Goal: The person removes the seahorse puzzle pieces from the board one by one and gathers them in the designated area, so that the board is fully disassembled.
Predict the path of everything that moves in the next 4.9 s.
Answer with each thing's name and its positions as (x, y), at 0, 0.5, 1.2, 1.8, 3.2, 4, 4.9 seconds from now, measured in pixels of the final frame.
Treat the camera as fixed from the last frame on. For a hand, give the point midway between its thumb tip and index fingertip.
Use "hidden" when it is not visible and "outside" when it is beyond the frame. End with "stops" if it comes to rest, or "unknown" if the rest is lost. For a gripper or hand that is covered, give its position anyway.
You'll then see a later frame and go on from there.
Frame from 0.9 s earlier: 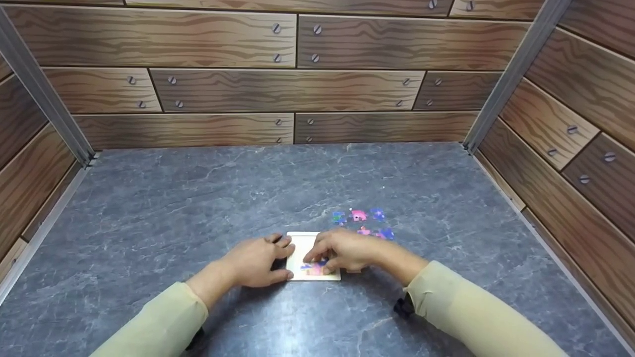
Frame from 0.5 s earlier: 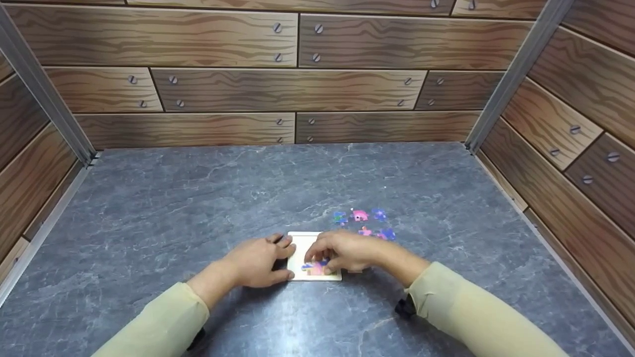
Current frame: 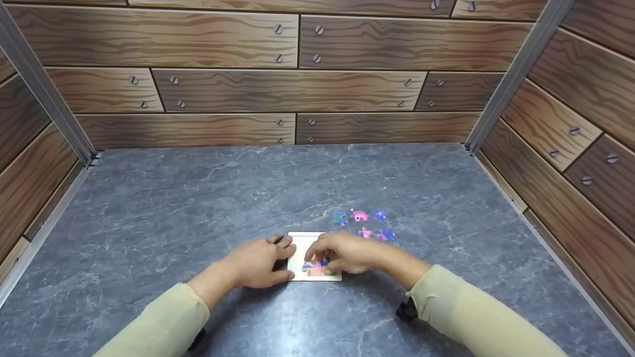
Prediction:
pink and orange puzzle piece: (316, 269) (316, 268) (315, 269) (314, 268) (340, 253) (369, 257) (375, 262)
right hand: (325, 269) (326, 269) (325, 267) (324, 267) (350, 252) (379, 257) (383, 262)

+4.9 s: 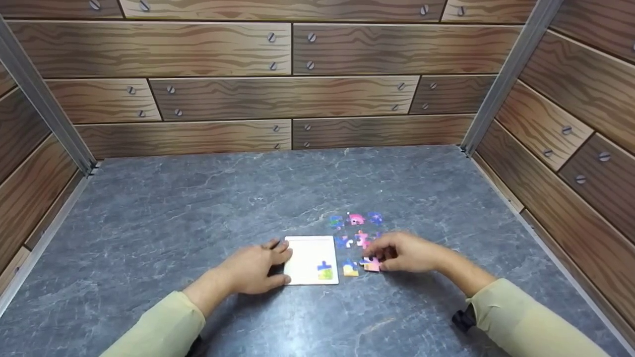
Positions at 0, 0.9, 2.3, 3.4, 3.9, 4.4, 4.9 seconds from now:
right hand: (380, 265) (379, 266) (333, 267) (332, 278) (332, 278) (333, 277) (341, 271)

